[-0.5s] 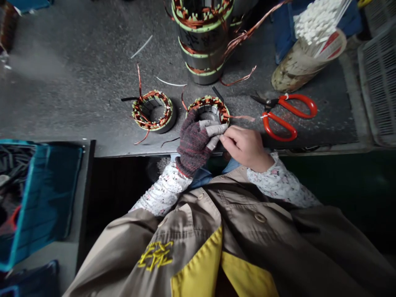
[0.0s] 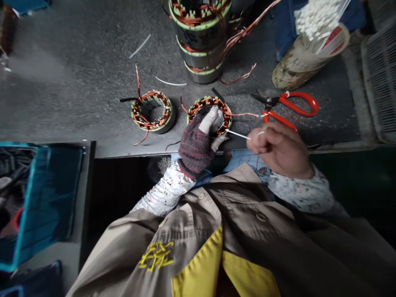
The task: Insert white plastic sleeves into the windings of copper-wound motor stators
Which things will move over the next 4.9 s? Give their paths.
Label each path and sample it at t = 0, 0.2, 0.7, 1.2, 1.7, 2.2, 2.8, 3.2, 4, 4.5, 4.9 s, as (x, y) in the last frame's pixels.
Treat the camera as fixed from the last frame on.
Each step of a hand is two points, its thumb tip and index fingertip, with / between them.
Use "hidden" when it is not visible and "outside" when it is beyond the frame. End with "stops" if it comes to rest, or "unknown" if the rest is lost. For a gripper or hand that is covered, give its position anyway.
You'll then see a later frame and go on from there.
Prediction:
copper-wound motor stator: (209, 117) (217, 121) (213, 122) (216, 120) (217, 124) (207, 116) (209, 116) (208, 117) (204, 118) (206, 116) (215, 119)
thin white plastic sleeve: (238, 134) (230, 121) (218, 100) (224, 102) (223, 111) hidden hidden hidden hidden hidden hidden
thin white plastic sleeve: hidden hidden hidden hidden hidden hidden (251, 125) (237, 137) (225, 132) (263, 126) hidden
left hand: (227, 136)/(216, 111) (234, 142)/(228, 119) (206, 140)/(214, 128) unknown
right hand: (261, 133)/(260, 151) (261, 99)/(253, 119) (221, 139)/(219, 136) (231, 134)/(228, 135) (319, 41)/(316, 46) (341, 36)/(338, 39) (261, 155)/(259, 157) (248, 148)/(244, 150) (219, 133)/(227, 139) (254, 131)/(244, 150) (234, 92)/(226, 107)

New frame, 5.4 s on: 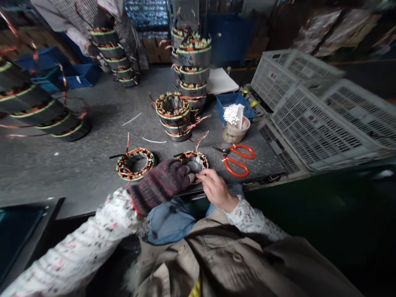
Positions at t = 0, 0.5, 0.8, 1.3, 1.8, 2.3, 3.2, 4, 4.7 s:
thin white plastic sleeve: hidden hidden (244, 119) (210, 184) (205, 187) (209, 190) (218, 200) (215, 197) (206, 182)
left hand: (186, 176)/(187, 177) (195, 184)/(194, 183) (199, 182)/(195, 180) (199, 184)/(195, 178) (200, 183)/(194, 167) (202, 184)/(194, 167) (203, 184)/(195, 167) (200, 184)/(194, 167) (195, 180)/(197, 177)
right hand: (204, 182)/(195, 178) (235, 124)/(238, 124) (245, 122)/(247, 122) (223, 201)/(221, 205) (217, 191)/(215, 201) (215, 185)/(215, 198) (208, 190)/(208, 194) (198, 184)/(207, 184) (205, 181)/(201, 183)

